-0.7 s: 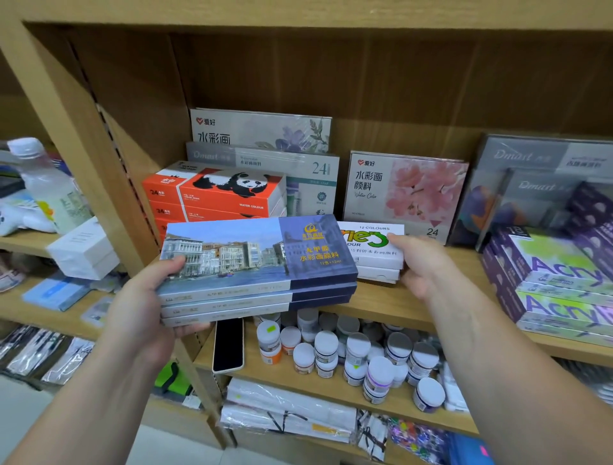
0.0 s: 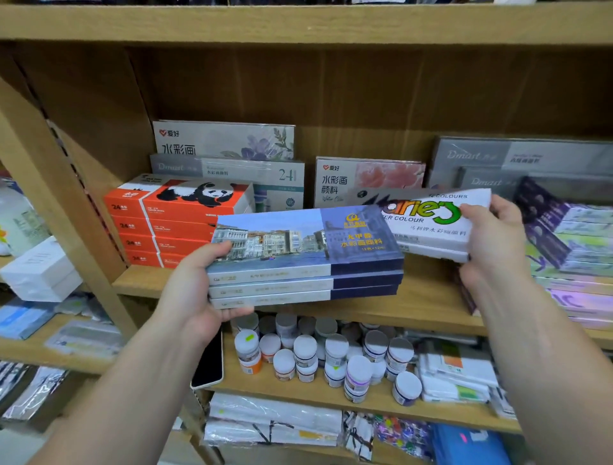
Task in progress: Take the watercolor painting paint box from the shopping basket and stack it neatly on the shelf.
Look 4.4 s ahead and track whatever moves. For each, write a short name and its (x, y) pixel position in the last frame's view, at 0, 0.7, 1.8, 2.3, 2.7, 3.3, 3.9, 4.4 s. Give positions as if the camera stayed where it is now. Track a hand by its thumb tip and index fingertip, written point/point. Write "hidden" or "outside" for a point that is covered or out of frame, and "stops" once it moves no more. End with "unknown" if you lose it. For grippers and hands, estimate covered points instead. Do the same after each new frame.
stack of blue watercolor paint boxes: (305, 254) (336, 266) (337, 284) (308, 266) stops
white Marie's watercolor boxes: (426, 222) (407, 226) (350, 241) (321, 226) (309, 225) stops
left hand: (233, 241)/(237, 249) (284, 242)/(289, 245) (286, 291)/(264, 262) (252, 269)/(227, 277) (253, 272)/(223, 282) (251, 271)/(222, 279) (251, 264)/(229, 267) (254, 254)/(241, 228)
right hand: (459, 205)/(475, 191) (472, 215)/(477, 202) (375, 282)/(404, 230) (342, 265)/(370, 224) (333, 262)/(359, 217) (338, 257)/(356, 225) (336, 261)/(355, 229) (342, 271)/(358, 236)

